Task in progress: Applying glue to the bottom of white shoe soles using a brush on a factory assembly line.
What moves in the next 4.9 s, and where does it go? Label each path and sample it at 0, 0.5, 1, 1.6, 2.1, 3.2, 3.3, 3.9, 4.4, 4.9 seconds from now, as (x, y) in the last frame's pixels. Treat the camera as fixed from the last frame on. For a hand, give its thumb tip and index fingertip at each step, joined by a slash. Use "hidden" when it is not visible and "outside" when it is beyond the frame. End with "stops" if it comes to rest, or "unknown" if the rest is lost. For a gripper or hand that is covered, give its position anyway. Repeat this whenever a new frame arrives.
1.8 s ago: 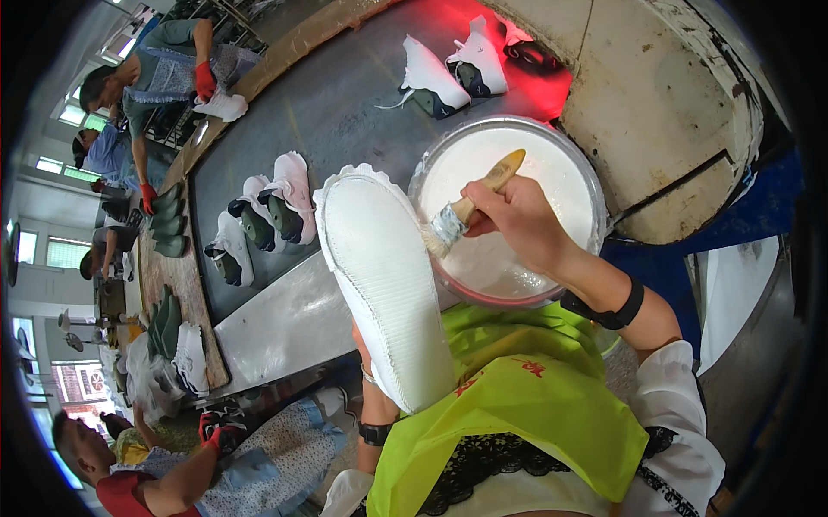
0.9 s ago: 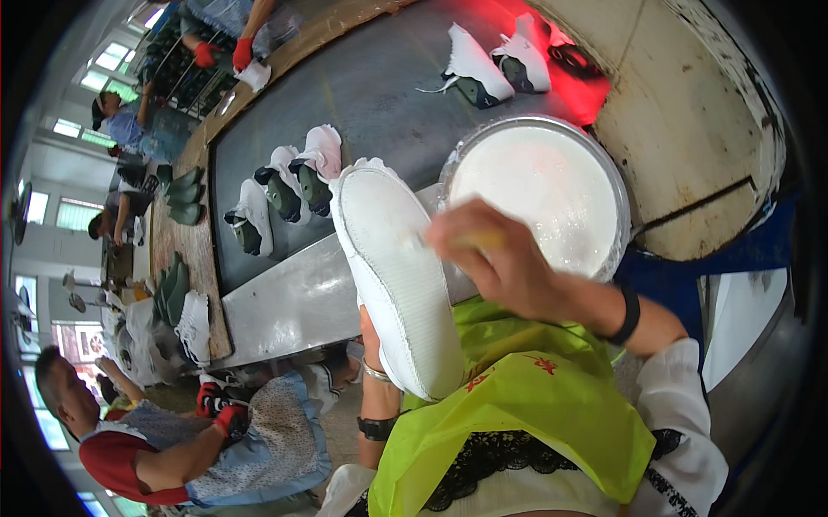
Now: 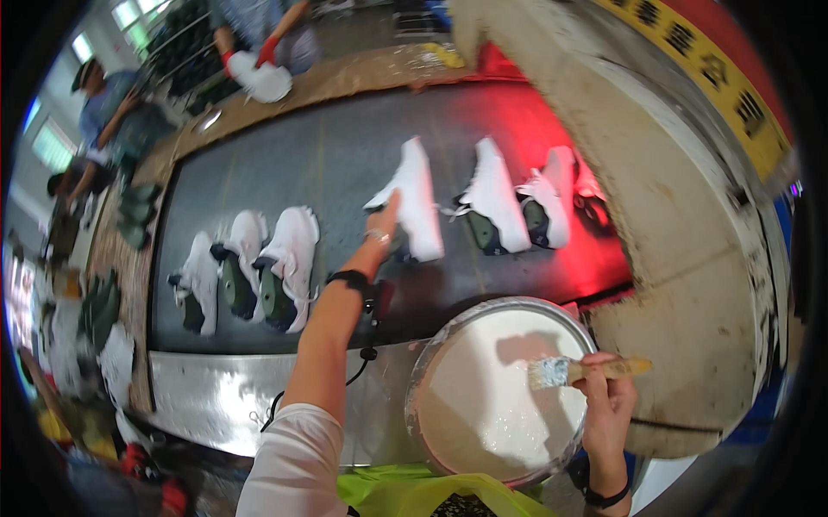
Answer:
wooden-handled glue brush: (585, 371) (560, 388) (568, 409) (490, 397) (404, 326) (509, 354) (521, 356) (548, 371) (491, 416) (458, 479)
white and green sneaker: (411, 204) (432, 212) stops
white and green sneaker: (287, 268) (299, 261) (298, 277) (344, 456) (356, 441) (348, 424) (362, 424) (377, 427) (411, 431) (398, 423)
left hand: (399, 191)/(389, 211) (314, 255)/(252, 244) (269, 263)/(252, 278) (321, 457)/(344, 443) (371, 420)/(398, 419) (331, 427)/(354, 424) (336, 431)/(359, 427) (340, 433)/(371, 430) (373, 433)/(405, 433) (361, 423)/(395, 423)
right hand: (595, 366)/(587, 361) (576, 381)/(565, 375) (585, 403)/(572, 393) (498, 396)/(487, 381) (397, 328)/(392, 321) (504, 362)/(513, 360) (516, 360)/(518, 354) (546, 374)/(544, 365) (485, 416)/(477, 400) (459, 469)/(453, 468)

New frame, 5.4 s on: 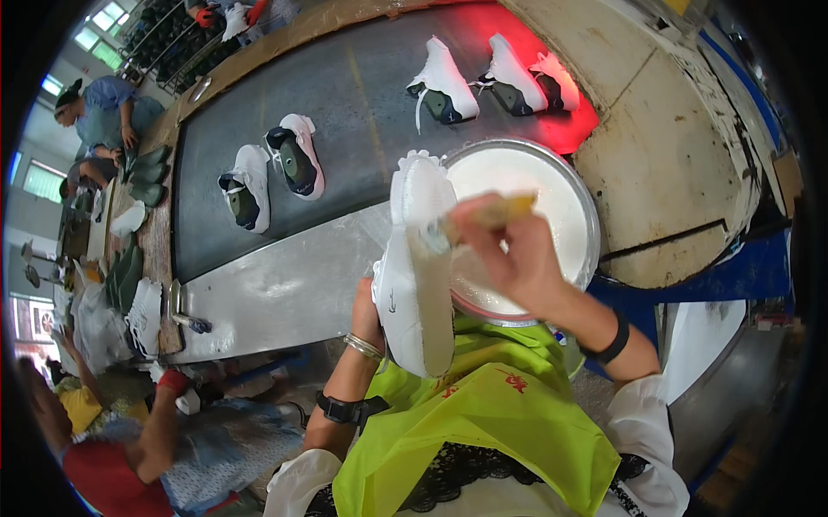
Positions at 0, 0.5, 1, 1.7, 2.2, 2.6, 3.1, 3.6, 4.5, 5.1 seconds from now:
wooden-handled glue brush: (468, 221) (455, 122) (449, 134) (452, 224) (467, 226) (431, 265) (383, 206) (551, 161) (550, 184) (570, 191)
white and green sneaker: (417, 266) (412, 271) (401, 266) (396, 266) (361, 277) (358, 282) (377, 272) (375, 89) (472, 87) (472, 87)
white and green sneaker: (296, 156) (296, 156) (296, 156) (296, 156) (296, 156) (296, 156) (296, 156) (296, 156) (307, 131) (321, 122)
left hand: (375, 276)/(401, 275) (359, 274)/(380, 279) (353, 273)/(369, 274) (348, 272)/(370, 275) (333, 288)/(361, 276) (329, 295)/(359, 280) (328, 281)/(358, 270) (363, 106)/(371, 117) (326, 150)/(299, 151) (315, 133)/(295, 148)
right hand: (460, 231)/(455, 220) (449, 123)/(461, 137) (442, 144)/(456, 159) (442, 235)/(443, 224) (476, 208)/(457, 213) (433, 250)/(422, 247) (383, 218)/(378, 204) (560, 159)/(551, 157) (561, 173)/(549, 171) (582, 177)/(568, 179)

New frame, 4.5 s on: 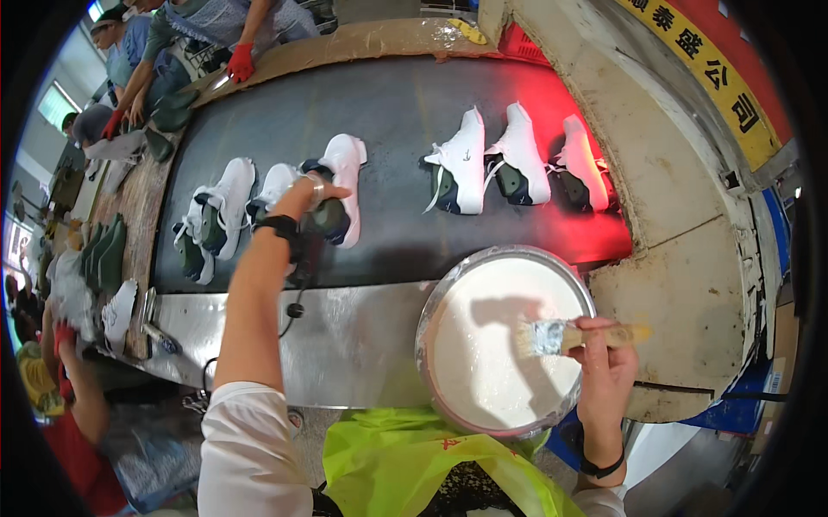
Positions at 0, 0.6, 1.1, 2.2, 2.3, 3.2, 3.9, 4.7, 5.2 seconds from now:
wooden-handled glue brush: (580, 337) (595, 346) (564, 373) (529, 335) (511, 320) (531, 330) (529, 354) (515, 307) (479, 328)
white and green sneaker: (338, 190) (348, 187) (317, 356) (435, 376) (444, 380) (424, 377) (418, 383) (419, 385) (409, 402)
left hand: (347, 193)/(318, 182) (341, 173)/(315, 178) (281, 353)/(317, 334) (375, 351)/(418, 350) (385, 354)/(429, 354) (370, 348)/(412, 348) (360, 348)/(404, 344) (367, 356)/(397, 356) (359, 357)/(396, 349)
right hand: (594, 331)/(583, 322) (611, 338)/(597, 332) (580, 370)/(566, 360) (530, 336)/(518, 327) (510, 321)/(501, 311) (529, 326)/(522, 323) (531, 344)/(521, 342) (513, 309)/(505, 315) (466, 346)/(456, 333)

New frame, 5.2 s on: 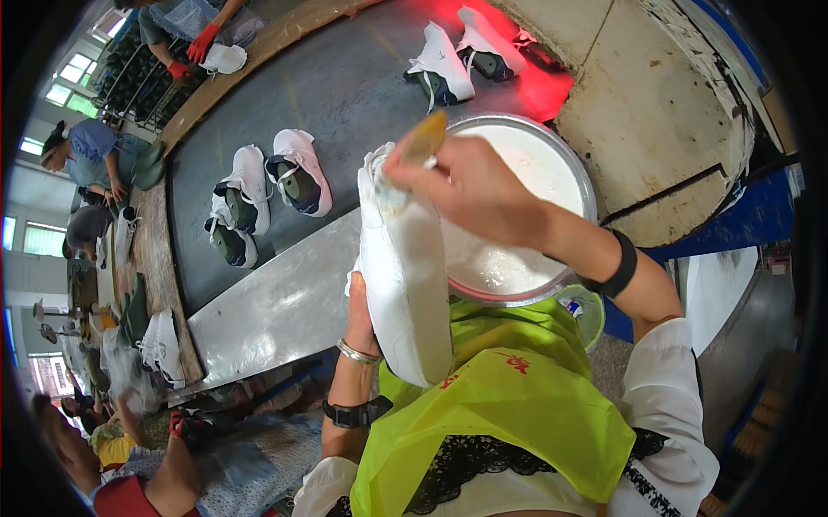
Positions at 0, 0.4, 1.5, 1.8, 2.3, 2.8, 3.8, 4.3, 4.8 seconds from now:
wooden-handled glue brush: (410, 158) (424, 191) (515, 135) (511, 153) (540, 158) (461, 157) (442, 127) (431, 151) (417, 115)
white and green sneaker: (402, 269) (376, 262) (411, 73) stops
white and green sneaker: (299, 172) (299, 172) (299, 172) (297, 169) (300, 161) (324, 312) (412, 259) (400, 256) (401, 261)
left hand: (359, 261)/(392, 245) (330, 267)/(368, 244) (359, 121)/(309, 103) (325, 164)/(291, 178) (288, 162)/(275, 188) (324, 296)/(352, 317) (370, 277)/(407, 267) (360, 277)/(393, 263) (356, 279)/(384, 266)
right hand: (400, 172)/(399, 175) (416, 189)/(410, 182) (528, 130)/(518, 125) (525, 144)/(513, 140) (546, 153)/(535, 150) (460, 161)/(468, 158) (437, 132)/(434, 135) (416, 159)/(416, 154) (411, 112)/(415, 127)

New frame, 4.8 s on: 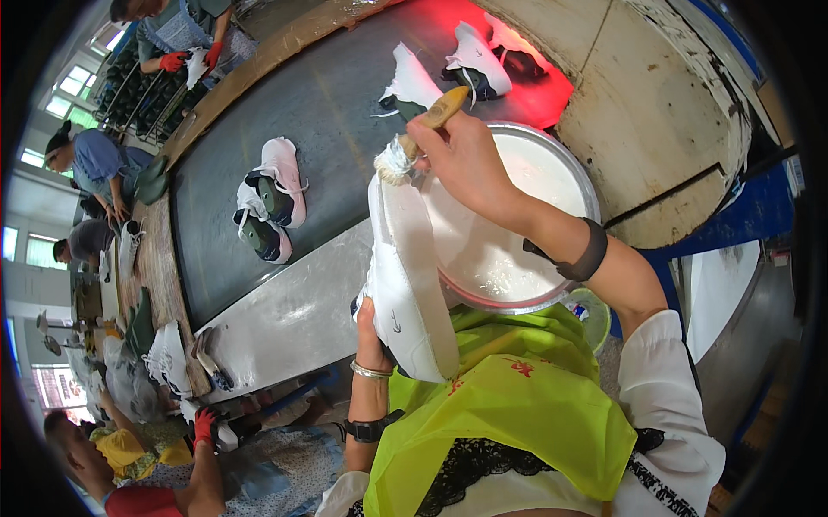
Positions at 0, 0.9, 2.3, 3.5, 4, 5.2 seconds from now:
wooden-handled glue brush: (419, 134) (389, 167) (503, 158) (418, 136) (514, 165) (498, 162)
white and green sneaker: (406, 278) (351, 302) (374, 117) (412, 98) stops
white and green sneaker: (278, 182) (278, 182) (278, 182) (280, 180) (248, 206) (403, 280)
left hand: (362, 296)/(390, 282) (328, 323)/(353, 304) (346, 116)/(362, 127) (297, 204)/(261, 197) (256, 195)/(236, 217) (366, 303)/(395, 294)
right hand: (413, 132)/(417, 146) (387, 176)/(384, 182) (510, 147)/(497, 151) (426, 110)/(422, 121) (529, 141)/(514, 145) (492, 154)/(493, 156)

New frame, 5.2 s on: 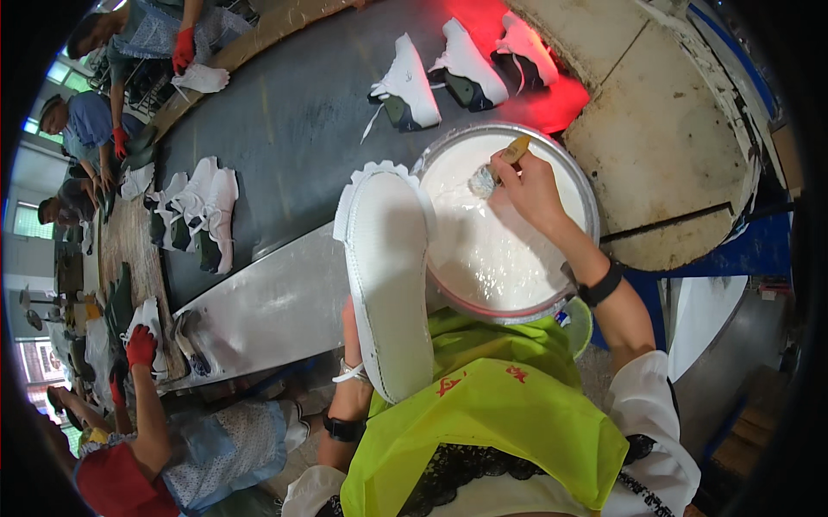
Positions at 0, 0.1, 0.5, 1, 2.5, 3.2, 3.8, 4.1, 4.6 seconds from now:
wooden-handled glue brush: (499, 164) (491, 156) (458, 142) (442, 188) (421, 152) (405, 291) (462, 161) (498, 168) (496, 170)
white and green sneaker: (387, 278) (392, 275) (402, 275) (394, 273) (345, 296) (346, 302) (304, 119) (366, 98) (323, 102)
left hand: (346, 298)/(377, 290) (352, 287)/(383, 283) (357, 283)/(386, 277) (348, 280)/(382, 272) (306, 309)/(333, 296) (309, 308)/(343, 289) (292, 131)/(320, 132) (356, 86)/(358, 111) (256, 204)/(230, 217)
right hand: (494, 155)/(494, 156) (489, 152)/(485, 153) (453, 144)/(449, 146) (434, 196)/(425, 187) (432, 145)/(412, 160) (394, 284)/(385, 273) (465, 152)/(454, 159) (511, 153)/(502, 155) (510, 149)/(500, 152)

